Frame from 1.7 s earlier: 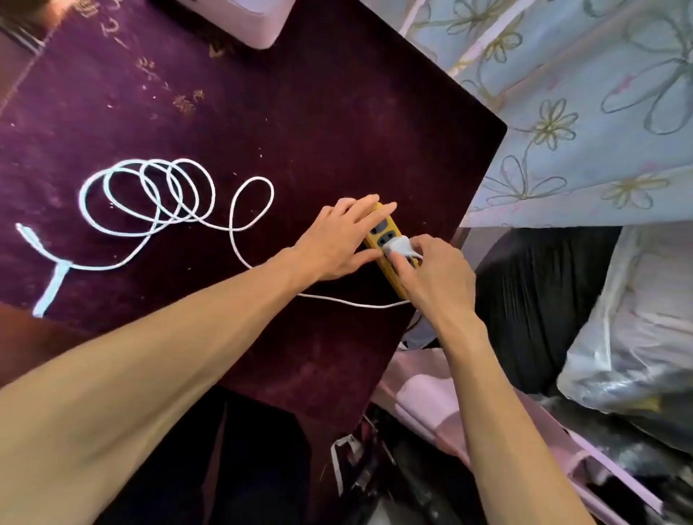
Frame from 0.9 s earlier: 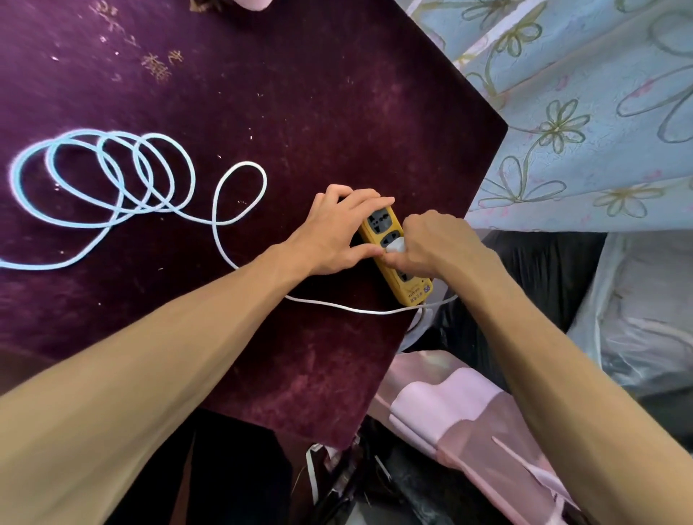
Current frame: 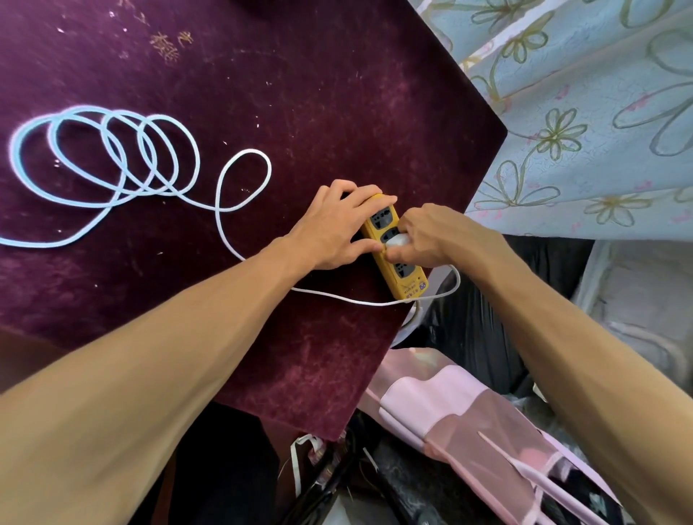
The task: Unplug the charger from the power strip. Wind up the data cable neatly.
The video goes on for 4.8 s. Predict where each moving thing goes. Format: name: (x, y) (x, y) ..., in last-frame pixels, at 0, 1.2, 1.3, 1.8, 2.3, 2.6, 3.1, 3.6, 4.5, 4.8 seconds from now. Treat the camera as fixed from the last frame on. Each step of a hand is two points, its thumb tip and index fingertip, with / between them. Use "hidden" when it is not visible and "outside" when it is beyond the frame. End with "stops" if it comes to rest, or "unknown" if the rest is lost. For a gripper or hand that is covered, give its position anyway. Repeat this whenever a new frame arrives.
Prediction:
white charger plug: (397, 241) hidden hidden hidden hidden hidden hidden (114, 74) outside outside
white data cable: (146, 173) (81, 203) outside hidden hidden hidden (177, 320) (176, 250) hidden outside
left hand: (379, 245)/(388, 196) outside unknown

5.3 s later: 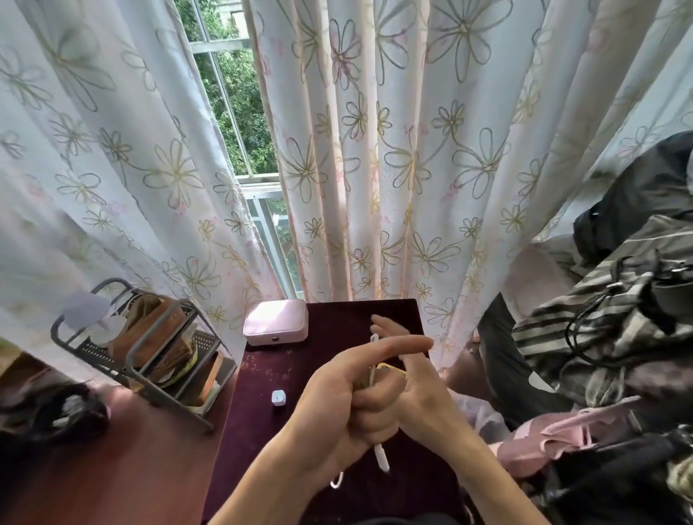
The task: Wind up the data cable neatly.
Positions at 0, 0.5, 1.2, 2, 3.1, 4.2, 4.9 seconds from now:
white data cable: (376, 417) (410, 399) (368, 411) (404, 432) (360, 391) (415, 392) (411, 419)
left hand: (395, 354)/(432, 346) (350, 341)/(399, 337) (352, 349)/(382, 306) (385, 333)/(421, 370) (337, 278)/(366, 311) (389, 350)/(395, 407) (388, 367)/(428, 392)
right hand: (358, 374)/(360, 333) (371, 263)/(353, 270) (362, 378)/(354, 396) (361, 394)/(375, 384) (357, 378)/(346, 399) (404, 330)/(396, 328) (407, 299)/(383, 311)

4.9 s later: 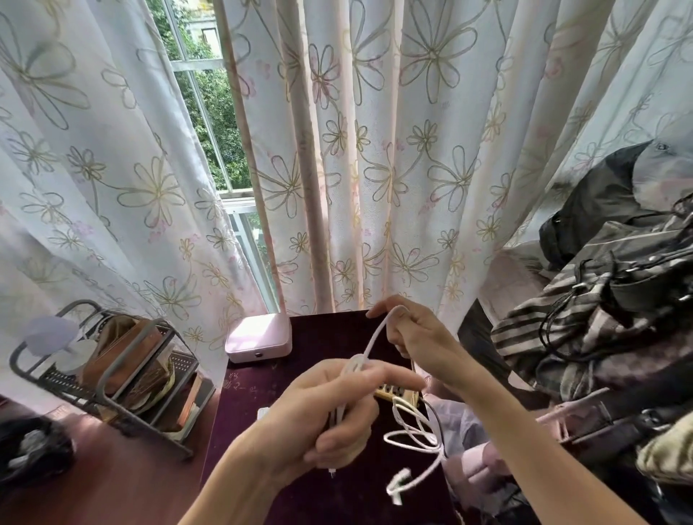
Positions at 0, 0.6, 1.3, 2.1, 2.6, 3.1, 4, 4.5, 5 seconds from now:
white data cable: (406, 422) (334, 388) (376, 394) (331, 372) (380, 361) (379, 364) (318, 359) (342, 381) (372, 365)
left hand: (385, 371)/(422, 393) (328, 305)/(351, 297) (396, 341)/(440, 412) (355, 330)/(381, 375) (296, 309)/(327, 333) (272, 291)/(305, 322) (320, 295)/(361, 301) (356, 335)/(369, 372) (390, 344)/(400, 398)
right hand: (394, 306)/(372, 320) (351, 436)/(333, 413) (388, 333)/(377, 331) (362, 361)/(358, 361) (387, 366)/(383, 372) (396, 365)/(388, 379) (317, 381)/(304, 410) (349, 384)/(349, 382) (354, 312)/(346, 316)

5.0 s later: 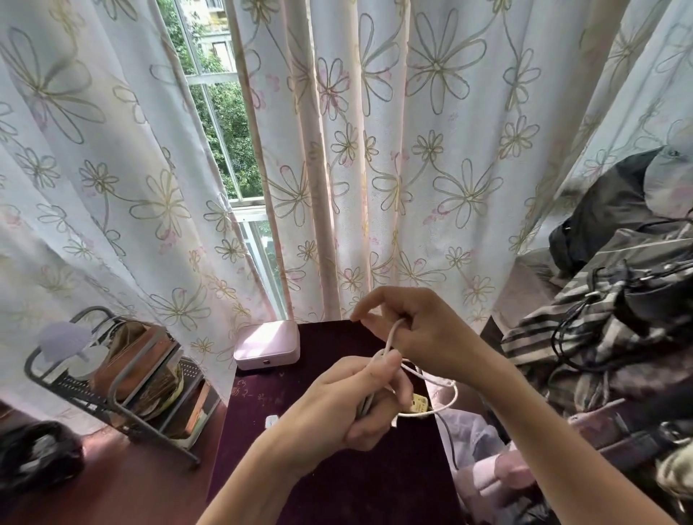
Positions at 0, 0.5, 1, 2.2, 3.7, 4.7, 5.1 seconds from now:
white data cable: (384, 373) (371, 379) (341, 346) (392, 370) (330, 299) (389, 391) (365, 342)
left hand: (402, 352)/(413, 408) (400, 341)/(418, 392) (358, 288)/(403, 317) (401, 317)/(439, 388) (361, 280)/(370, 304) (426, 372)/(416, 411) (383, 306)/(411, 328)
right hand: (366, 321)/(357, 325) (356, 328)/(356, 329) (380, 371)/(379, 365) (406, 292)/(374, 279) (399, 387)/(408, 394) (405, 312)/(387, 317) (380, 339)/(362, 332)

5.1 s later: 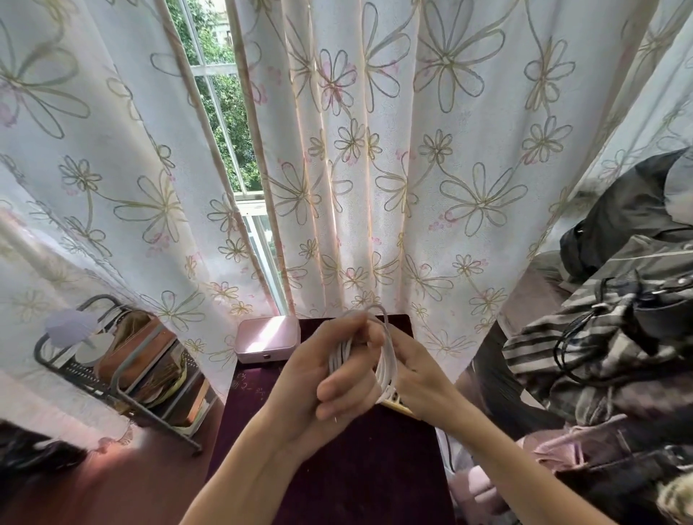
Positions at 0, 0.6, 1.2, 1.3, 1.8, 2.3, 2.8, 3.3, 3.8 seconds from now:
white data cable: (352, 352) (332, 321) (375, 355) (380, 361) (373, 366) (377, 367) (351, 344) (311, 321) (349, 348)
left hand: (368, 318)/(394, 345) (360, 298)/(372, 283) (397, 341)/(398, 406) (388, 330)/(425, 377) (354, 324)/(425, 382) (383, 330)/(426, 370) (352, 298)/(382, 330) (300, 271)/(318, 283) (357, 308)/(377, 342)
right hand: (371, 346)/(353, 338) (353, 450)/(338, 386) (374, 315)/(380, 351) (376, 276)/(374, 307) (383, 284)/(386, 299) (385, 270)/(365, 292) (378, 302)/(339, 318) (357, 415)/(339, 425) (378, 354)/(362, 373)

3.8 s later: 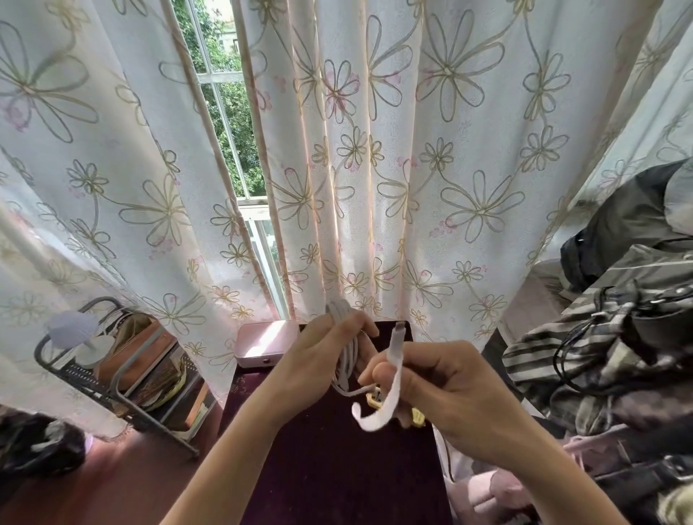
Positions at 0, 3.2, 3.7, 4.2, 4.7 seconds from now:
white data cable: (349, 352) (375, 315) (379, 312) (381, 327) (379, 332)
right hand: (377, 357)/(361, 376) (379, 322)/(390, 302) (380, 321)/(381, 313) (386, 304)/(392, 293) (401, 276)/(411, 272)

